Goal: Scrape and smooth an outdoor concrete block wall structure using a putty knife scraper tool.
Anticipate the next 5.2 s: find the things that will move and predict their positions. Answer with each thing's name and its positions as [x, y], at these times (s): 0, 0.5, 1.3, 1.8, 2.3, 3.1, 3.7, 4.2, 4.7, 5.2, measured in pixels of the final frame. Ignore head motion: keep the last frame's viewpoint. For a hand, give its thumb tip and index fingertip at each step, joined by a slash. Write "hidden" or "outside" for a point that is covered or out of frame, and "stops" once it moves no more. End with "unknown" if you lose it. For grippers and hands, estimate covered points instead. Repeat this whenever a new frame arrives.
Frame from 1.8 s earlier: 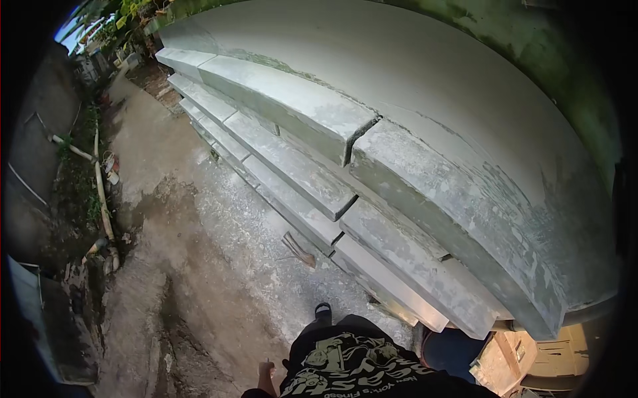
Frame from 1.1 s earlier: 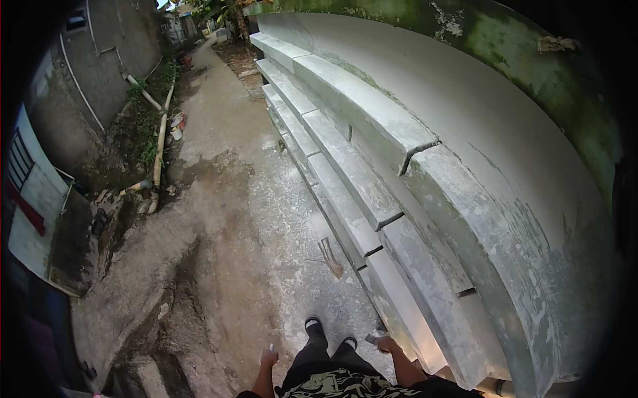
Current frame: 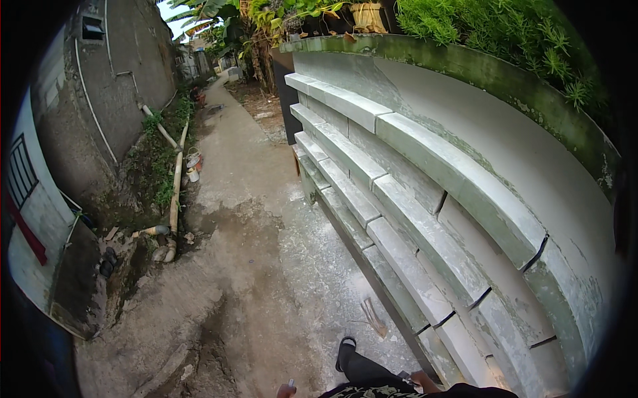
rusty putty knife: [410, 378] [381, 326] [335, 257] [387, 165] [431, 130] [443, 134] [422, 112] [432, 129] [440, 133] [437, 126]
short grey plastic pipe: [291, 383] [275, 335] [256, 263] [343, 198] [413, 139] [420, 141] [412, 130] [409, 138] [422, 142] [421, 137]
left hand: [290, 384]/[287, 388] [256, 341]/[252, 346] [258, 263]/[254, 265] [344, 197]/[354, 191] [415, 142]/[417, 114] [423, 144]/[423, 119] [414, 132]/[410, 110] [410, 140]/[412, 117] [424, 144]/[423, 120] [420, 141]/[421, 116]
right hand: [405, 382]/[408, 384] [375, 327]/[379, 332] [332, 260]/[334, 260] [378, 180]/[389, 163] [432, 151]/[433, 125] [442, 152]/[443, 128] [425, 129]/[421, 106] [433, 147]/[432, 124] [440, 152]/[440, 128] [441, 142]/[440, 120]

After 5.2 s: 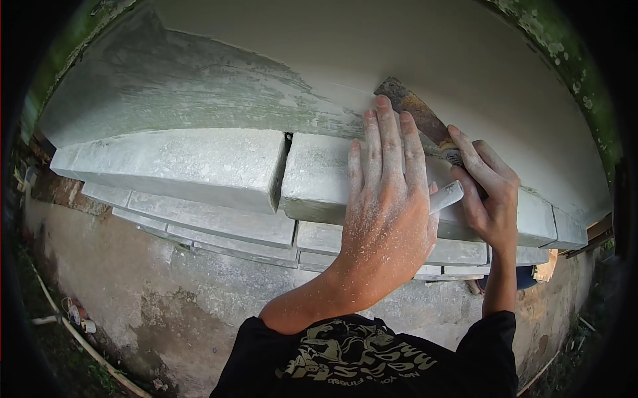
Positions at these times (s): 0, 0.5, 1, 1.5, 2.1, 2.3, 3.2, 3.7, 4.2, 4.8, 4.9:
rusty putty knife: [438, 134] [441, 136] [433, 131] [408, 121] [404, 118] [450, 137] [431, 127] [420, 111] [425, 112] [421, 111] [406, 99]
short grey plastic pipe: [446, 196] [438, 202] [437, 185] [423, 180] [414, 189] [438, 204] [440, 193] [439, 185] [429, 193] [418, 194] [420, 192]
left hand: [428, 192]/[401, 122] [420, 196]/[395, 126] [429, 184]/[392, 119] [405, 176]/[367, 110] [385, 187]/[354, 114] [405, 199]/[390, 127] [414, 187]/[387, 119] [413, 186]/[386, 116] [401, 187]/[368, 117] [389, 189]/[357, 119] [386, 192]/[363, 120]
right hand: [463, 175]/[454, 126] [460, 180]/[450, 132] [455, 176]/[447, 128] [436, 165]/[421, 115] [437, 164]/[419, 115] [468, 181]/[459, 134] [452, 169]/[441, 124] [446, 155]/[428, 110] [447, 147]/[426, 107] [446, 138]/[414, 102] [447, 140]/[416, 104]

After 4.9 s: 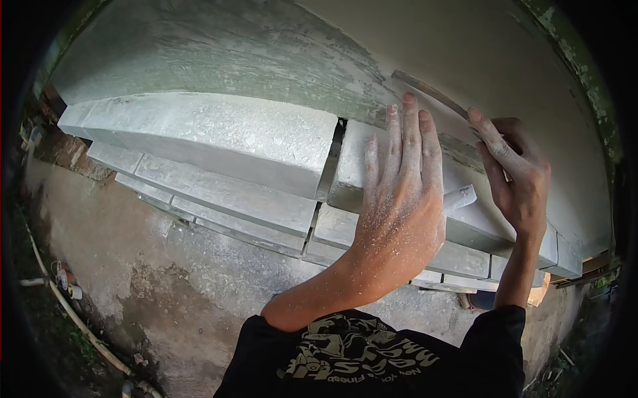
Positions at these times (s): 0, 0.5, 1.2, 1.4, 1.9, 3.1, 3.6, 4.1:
rusty putty knife: [459, 111] [467, 126] [471, 134] [483, 164] [484, 173] [485, 170] [471, 146] [489, 159]
short grey plastic pipe: [459, 199] [466, 196] [474, 208] [484, 227] [481, 230] hidden [475, 202] [485, 217]
left hand: [425, 195]/[419, 123] [432, 189]/[430, 110] [442, 198]/[441, 124] [452, 213]/[459, 145] [452, 216]/[457, 146] unknown
right hand: [485, 157]/[470, 119] [486, 165]/[476, 127] [490, 183]/[477, 143] [494, 206]/[488, 167] [490, 210]/[489, 175] [489, 205]/[494, 167] [484, 196]/[489, 155] [494, 201]/[500, 163]

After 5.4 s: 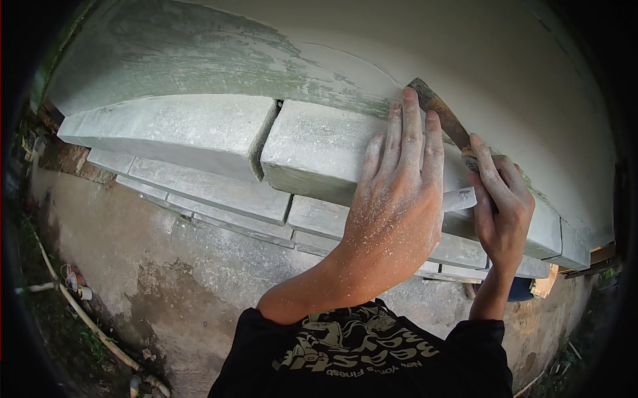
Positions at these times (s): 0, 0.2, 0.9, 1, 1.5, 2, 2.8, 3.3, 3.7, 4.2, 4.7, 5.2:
rusty putty knife: [457, 133] [460, 137] [456, 133] [458, 135] [452, 129] [455, 134] [458, 147] [447, 130] [450, 130] [453, 151] [451, 147] [449, 156]
short grey plastic pipe: [458, 200] [463, 203] [470, 198] [470, 202] [464, 199] [458, 197] [457, 200] [454, 183] [450, 184] [454, 196] [452, 193] [453, 200]
left hand: [426, 184]/[422, 115] [426, 186]/[421, 116] [438, 189]/[426, 120] [438, 185]/[425, 117] unknown
right hand: [473, 178]/[469, 134] [466, 176]/[463, 134] [469, 181]/[464, 134] [470, 179]/[466, 131] [467, 178]/[463, 126] [468, 179]/[466, 129] [472, 184]/[467, 140] [463, 176]/[462, 127] [468, 180]/[467, 131] [464, 191]/[465, 145] [472, 189]/[467, 143] [473, 195]/[460, 144]

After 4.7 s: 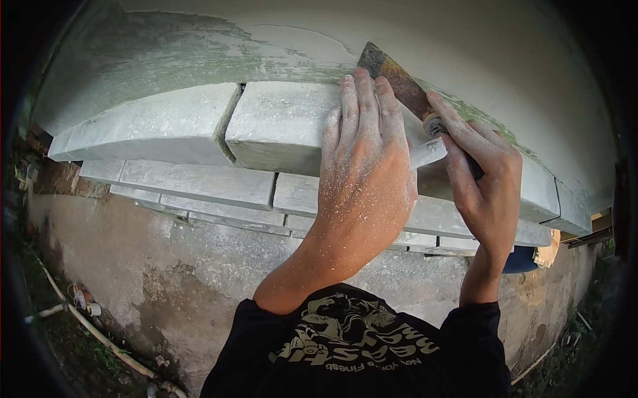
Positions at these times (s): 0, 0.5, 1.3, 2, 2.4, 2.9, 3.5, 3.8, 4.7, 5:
rusty putty knife: [420, 105] [419, 115] [423, 115] [423, 110] [412, 108] [343, 73] [331, 256] [365, 283] [336, 271] [320, 260]
short grey plastic pipe: [428, 153] [429, 160] [435, 158] [441, 159] [436, 165] [380, 125] [273, 285] [271, 267] [269, 265] [279, 271]
left hand: [398, 154]/[376, 88] [399, 151]/[375, 86] [400, 153]/[374, 87] [406, 156]/[382, 91] [408, 155]/[382, 86] [371, 139]/[334, 72] [276, 250]/[284, 234] [273, 276]/[268, 270] [269, 267]/[268, 262] [285, 257]/[286, 242]
right hand: [449, 147]/[435, 100] [450, 153]/[428, 101] [446, 142]/[428, 103] [447, 141]/[433, 102] [435, 139]/[419, 98] [399, 115]/[379, 79] [343, 272]/[338, 239] [364, 291]/[365, 288] [338, 285]/[339, 272] [329, 287]/[331, 258]

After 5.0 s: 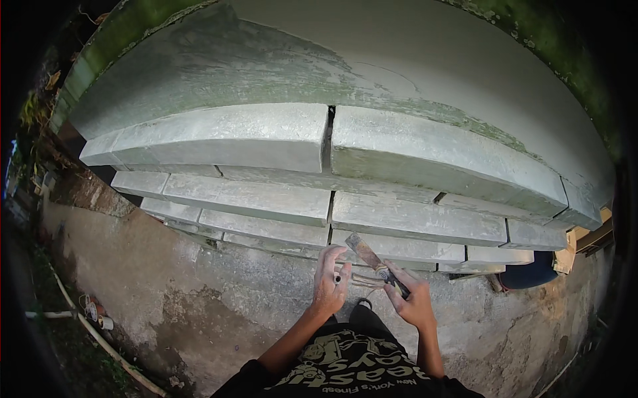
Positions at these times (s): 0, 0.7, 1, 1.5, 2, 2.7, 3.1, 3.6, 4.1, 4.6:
rusty putty knife: [377, 265] [431, 136] [418, 120] [419, 123] [419, 124] [408, 119] [397, 117] [387, 110] [380, 108] [387, 110]
short grey plastic pipe: [337, 279] [423, 170] [418, 140] [424, 146] [427, 147] [420, 152] [410, 139] [400, 133] [388, 129] [395, 136]
left hand: [344, 264]/[344, 252] [419, 158]/[394, 112] [410, 145]/[375, 102] [412, 149]/[376, 98] [414, 152]/[379, 98] [410, 153]/[371, 99] [398, 137]/[354, 90] [388, 139]/[349, 86] [380, 135]/[342, 86] [379, 137]/[348, 84]
right hand: [385, 289]/[387, 262] [455, 175]/[451, 139] [441, 154]/[433, 122] [440, 154]/[432, 125] [443, 153]/[436, 123] [434, 147]/[427, 115] [420, 145]/[408, 113] [417, 146]/[402, 112] [408, 141]/[395, 107] [410, 140]/[396, 108]

